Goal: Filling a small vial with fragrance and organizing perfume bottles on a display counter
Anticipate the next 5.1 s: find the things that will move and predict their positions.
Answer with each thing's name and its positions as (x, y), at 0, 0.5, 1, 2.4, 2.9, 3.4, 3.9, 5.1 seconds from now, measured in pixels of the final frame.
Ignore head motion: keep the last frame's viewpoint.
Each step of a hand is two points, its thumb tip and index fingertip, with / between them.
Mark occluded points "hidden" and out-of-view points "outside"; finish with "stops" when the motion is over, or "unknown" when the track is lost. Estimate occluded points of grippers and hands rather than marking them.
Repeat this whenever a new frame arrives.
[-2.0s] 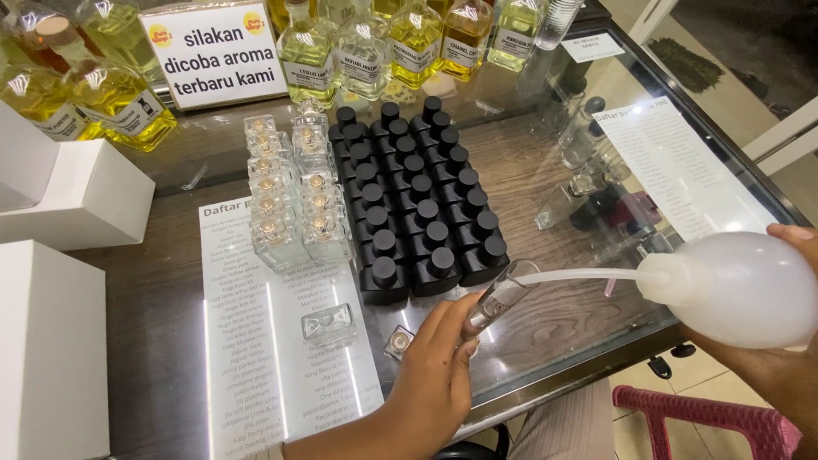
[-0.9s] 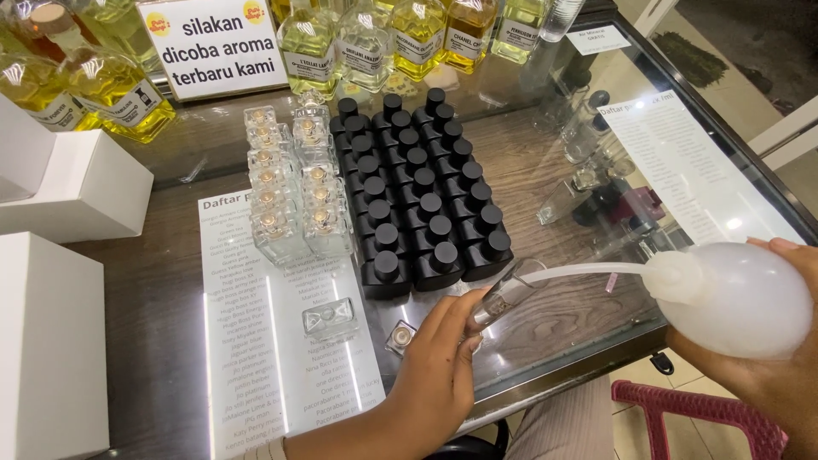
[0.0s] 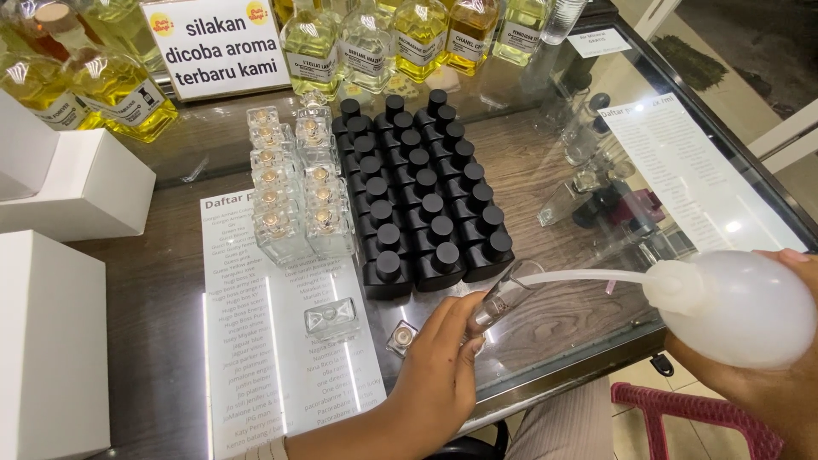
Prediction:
right hand: (667, 345)/(774, 255) (672, 338)/(780, 252) (670, 347)/(783, 256) (675, 344)/(783, 253) (672, 346)/(785, 258) (680, 342)/(790, 262) (679, 344)/(789, 258) (675, 338)/(788, 266)

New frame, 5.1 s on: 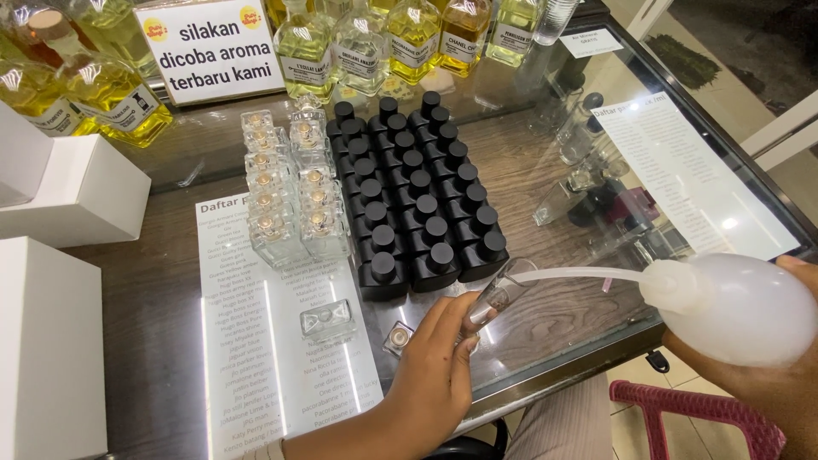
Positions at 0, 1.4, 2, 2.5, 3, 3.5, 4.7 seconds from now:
white plastic squeeze wash bottle: (734, 308) (712, 290) (661, 227) (603, 199) stops
glass measuring cylinder: (495, 298) (497, 298) (487, 294) (489, 308) (495, 308) (494, 314) (490, 314)
left hand: (466, 341)/(490, 297) (465, 340)/(489, 295) (465, 341)/(485, 309) (469, 338)/(482, 313) (469, 340)/(482, 304) (497, 360)/(468, 285) (332, 340)/(295, 278)
right hand: (670, 337)/(779, 263) (661, 327)/(750, 241) (613, 262)/(681, 199) (566, 228)/(617, 172) (583, 255)/(648, 175) (710, 399)/(754, 341) (465, 338)/(484, 293)

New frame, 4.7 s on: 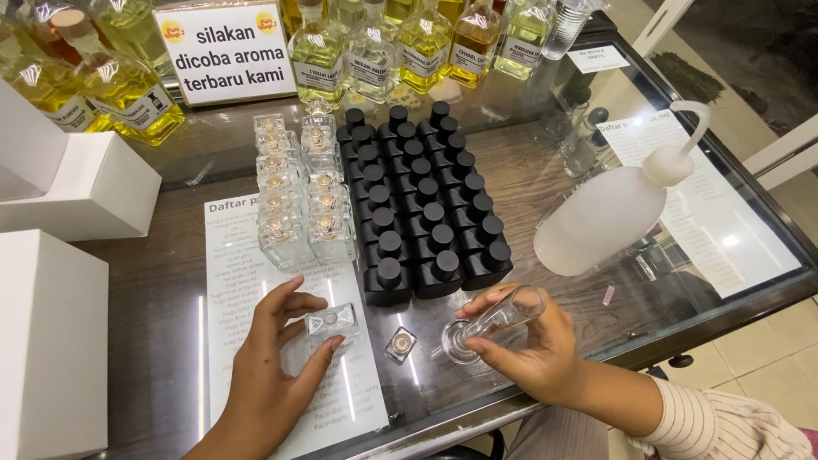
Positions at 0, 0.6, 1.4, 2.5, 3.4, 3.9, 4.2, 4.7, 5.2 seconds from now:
glass measuring cylinder: (496, 323) (494, 323) (482, 309) (484, 307) (466, 311) stops
small uncapped clear glass perfume bottle: (330, 327) (325, 336) (354, 326) (386, 333) (392, 327) stops
left hand: (336, 344)/(303, 280) (339, 349)/(315, 287) (366, 341)/(345, 291) (397, 348)/(382, 299) (395, 345)/(395, 301) (395, 344)/(402, 299) stops
right hand: (470, 346)/(491, 302) (465, 344)/(487, 315) (461, 327)/(477, 299) (476, 327)/(470, 289) (482, 332)/(483, 309) (478, 334)/(483, 313) (476, 330)/(479, 310) (473, 320)/(481, 308) (472, 313)/(484, 307)

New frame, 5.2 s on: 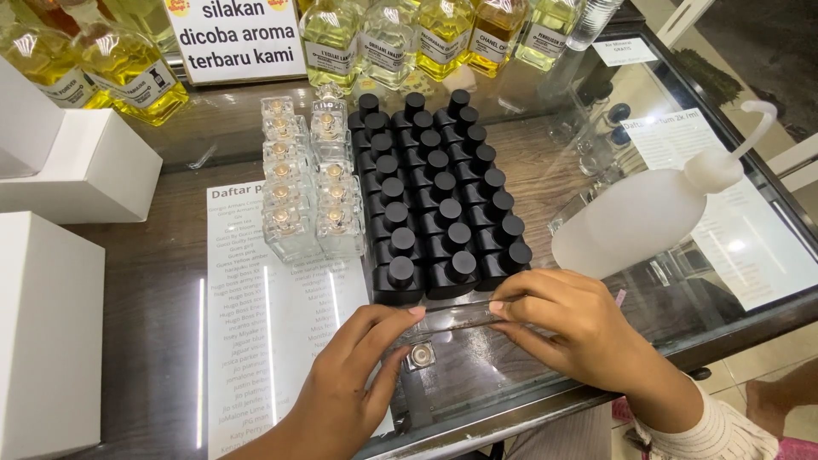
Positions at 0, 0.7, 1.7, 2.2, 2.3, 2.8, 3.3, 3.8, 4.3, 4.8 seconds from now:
right hand: (490, 321)/(503, 316) (494, 320)/(509, 316) (493, 319)/(509, 316) stops

